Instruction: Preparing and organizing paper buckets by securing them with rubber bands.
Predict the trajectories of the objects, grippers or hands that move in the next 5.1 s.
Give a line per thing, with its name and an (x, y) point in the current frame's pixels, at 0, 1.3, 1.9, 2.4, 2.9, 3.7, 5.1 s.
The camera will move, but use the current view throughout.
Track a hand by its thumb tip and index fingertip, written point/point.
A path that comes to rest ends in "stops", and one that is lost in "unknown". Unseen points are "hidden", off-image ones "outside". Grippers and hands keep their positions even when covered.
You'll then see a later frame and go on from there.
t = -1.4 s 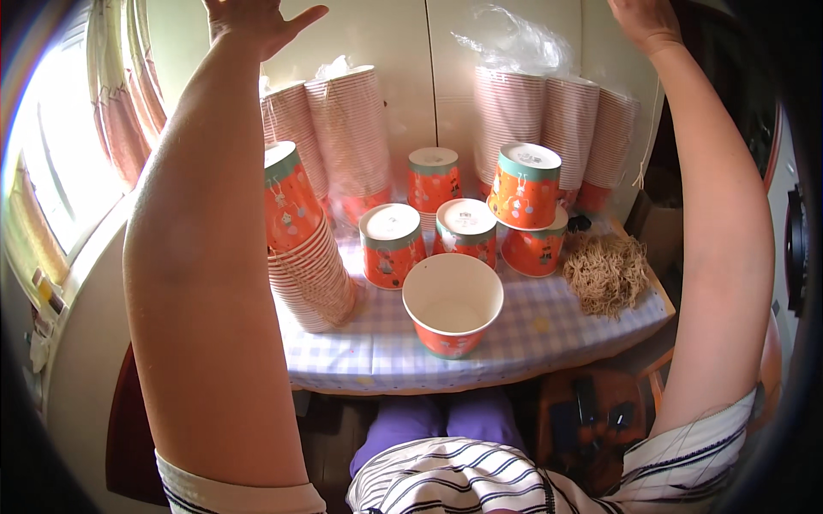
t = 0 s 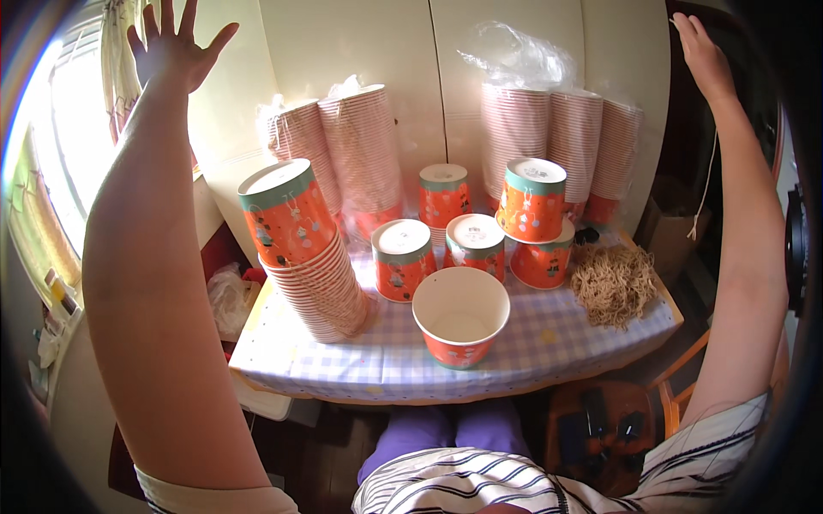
piece of tan twine: (706, 180) (537, 276) (470, 290) (460, 300) (458, 302) (441, 288) (431, 290)
left hand: (238, 17)/outside (368, 343)/(367, 345) (456, 298)/(455, 293) (455, 301)/(458, 308) (450, 304)/(453, 306) (417, 291)/(423, 291) (424, 291)/(431, 291)
right hand: (684, 31)/(678, 15) (556, 278)/(554, 277) (474, 293)/(474, 286) (469, 303)/(467, 294) (467, 306)/(463, 295) (445, 290)/(447, 290) (438, 294)/(445, 295)

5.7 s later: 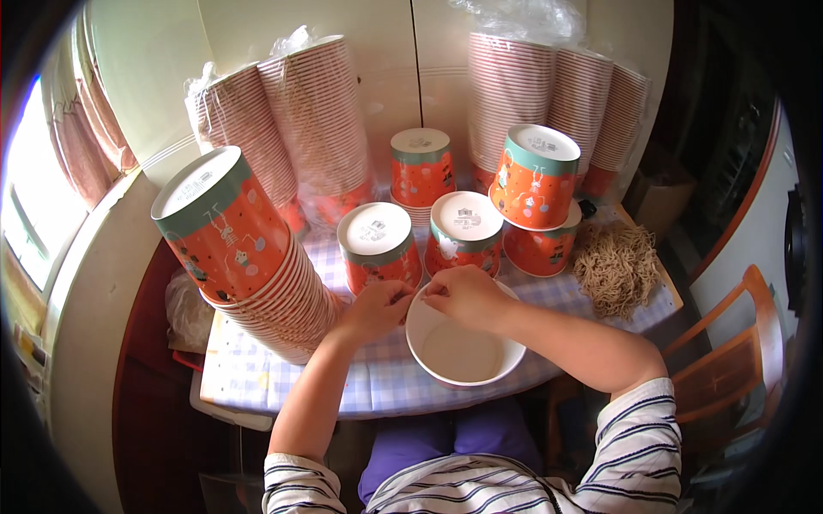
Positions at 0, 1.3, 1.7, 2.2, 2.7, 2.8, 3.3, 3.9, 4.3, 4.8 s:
open orange paper bucket: (465, 332) (487, 299) (480, 299) (480, 298) (480, 298) (480, 298) (480, 298) (440, 290) (440, 292) (455, 294)
piece of tan twine: (418, 294) (446, 354) (447, 353) (449, 354) (451, 351) (452, 353) (444, 348) stops
left hand: (416, 298)/(418, 301) (436, 359)/(445, 361) (440, 364)/(448, 365) (447, 373)/(448, 366) (443, 367)/(441, 345) (442, 363)/(445, 340) (433, 351)/(435, 345) (442, 356)/(442, 357) stops
right hand: (433, 298)/(438, 294) (461, 375)/(462, 368) (460, 374)/(460, 370) (452, 367)/(457, 360) (461, 366)/(464, 360) (459, 370)/(461, 365) (458, 365)/(462, 359) (453, 350)/(451, 343) (453, 352)/(451, 347) (456, 358)/(453, 355)

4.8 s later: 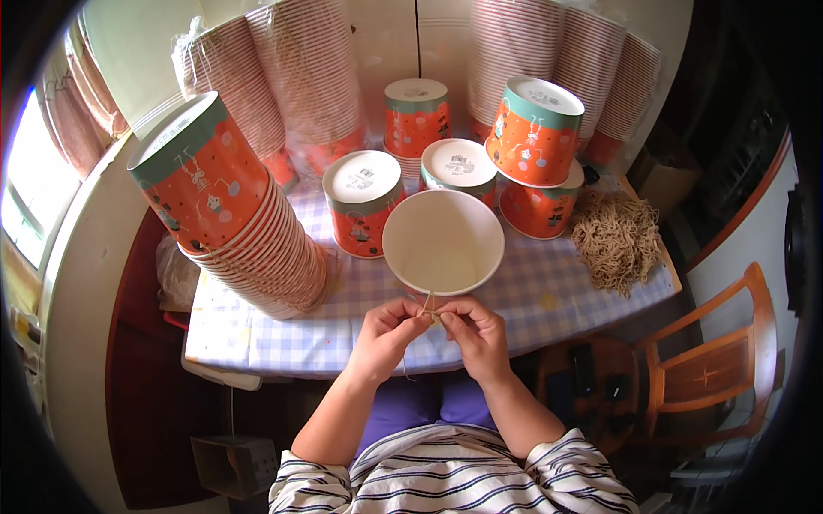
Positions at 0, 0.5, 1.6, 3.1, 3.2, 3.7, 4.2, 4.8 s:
left hand: (426, 317)/(428, 318) (430, 321)/(433, 323) (432, 323)/(433, 325) (428, 325)/(431, 319) (428, 325)/(431, 319) (419, 317)/(424, 315) (420, 316)/(423, 314) (440, 323)/(431, 300)

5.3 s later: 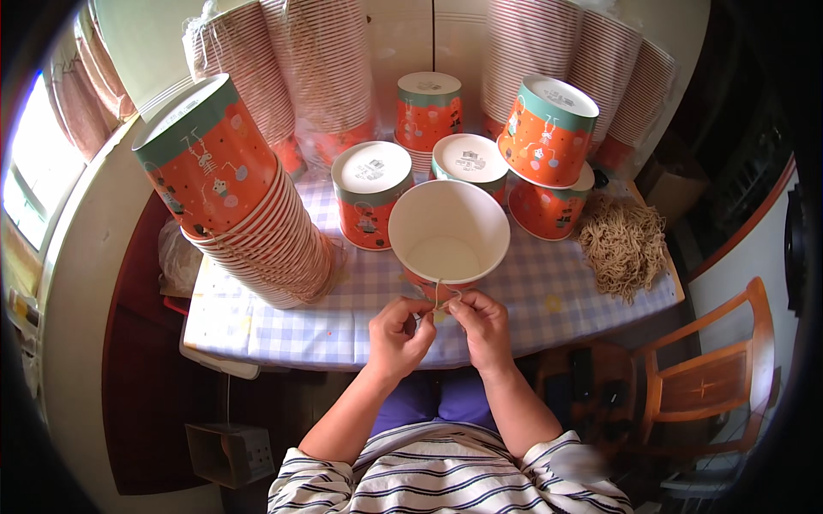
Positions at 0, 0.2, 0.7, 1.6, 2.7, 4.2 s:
left hand: (429, 314)/(428, 309) (435, 313)/(433, 309) (428, 316)/(428, 311) (422, 313)/(430, 314) (425, 333)/(426, 333) (430, 294)/(441, 268)
right hand: (452, 301)/(446, 304) (449, 303)/(445, 306) (454, 299)/(448, 302) (453, 299)/(448, 303) (428, 322)/(427, 319) (443, 296)/(436, 297)

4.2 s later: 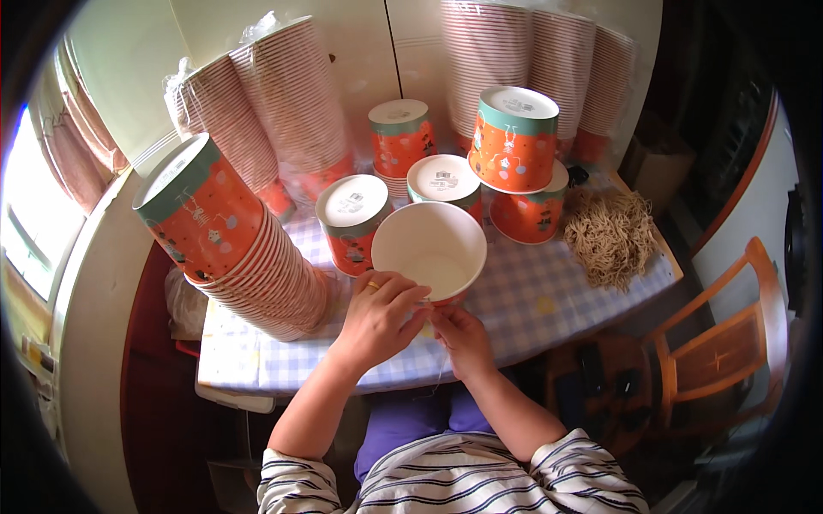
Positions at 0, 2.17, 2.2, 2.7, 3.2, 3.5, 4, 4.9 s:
open orange paper bucket: (428, 254) (461, 251) stops
piece of tan twine: (435, 321) (511, 320) (511, 319) (493, 369) (457, 376) (439, 367) (445, 366) (484, 329)
left hand: (419, 311)/(425, 286) (462, 311)/(463, 292) (459, 329)/(459, 309) (411, 397)/(416, 408) (437, 368)/(444, 385) (422, 357)/(438, 375) (430, 377)/(445, 385) (422, 383)/(420, 383)
right hand: (434, 312)/(428, 314) (514, 339)/(502, 343) (518, 341)/(505, 346) (543, 315)/(529, 325) (455, 385)/(453, 350) (441, 374)/(436, 364) (452, 361)/(454, 358) (435, 382)/(431, 376)

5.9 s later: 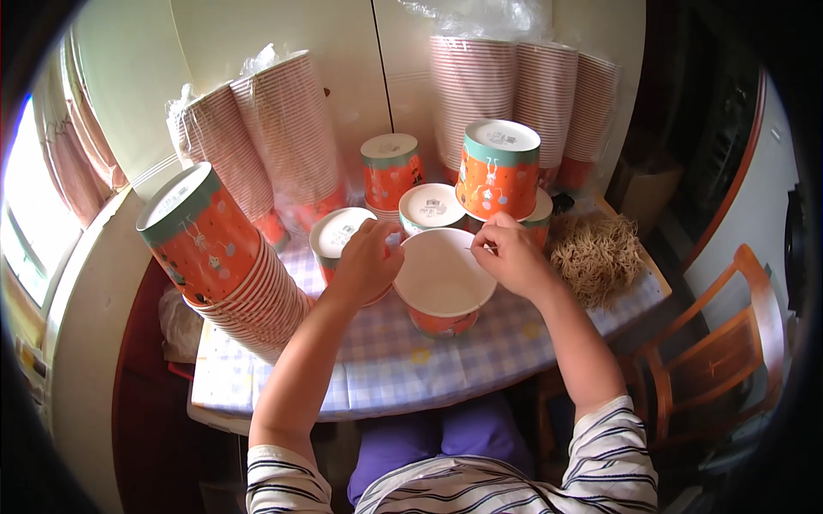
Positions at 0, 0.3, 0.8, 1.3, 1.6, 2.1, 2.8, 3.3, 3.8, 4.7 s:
open orange paper bucket: (444, 280) (446, 293) (446, 324) (446, 325) (444, 326) (452, 328) (453, 327) (452, 327) (454, 328) (414, 313)
piece of tan twine: (478, 247) (467, 252) (461, 282) (460, 282) (457, 283) (423, 302) (408, 307) (403, 308) (402, 308) (391, 369)
left hand: (400, 247)/(395, 233) (404, 266)/(408, 255) (400, 300)/(403, 292) (405, 294)/(399, 295) (413, 282)/(394, 293) (388, 309)/(396, 314) (394, 313)/(402, 310) (399, 317)/(404, 310) (392, 319)/(394, 320) (390, 379)/(393, 378)
right hand: (476, 252)/(477, 250) (471, 255)/(473, 256) (466, 282)/(468, 279) (465, 282)/(467, 281) (462, 281)/(463, 279) (429, 301)/(428, 298) (417, 305)/(413, 308) (414, 306)/(415, 306) (407, 312)/(410, 310) (469, 330)/(451, 323)

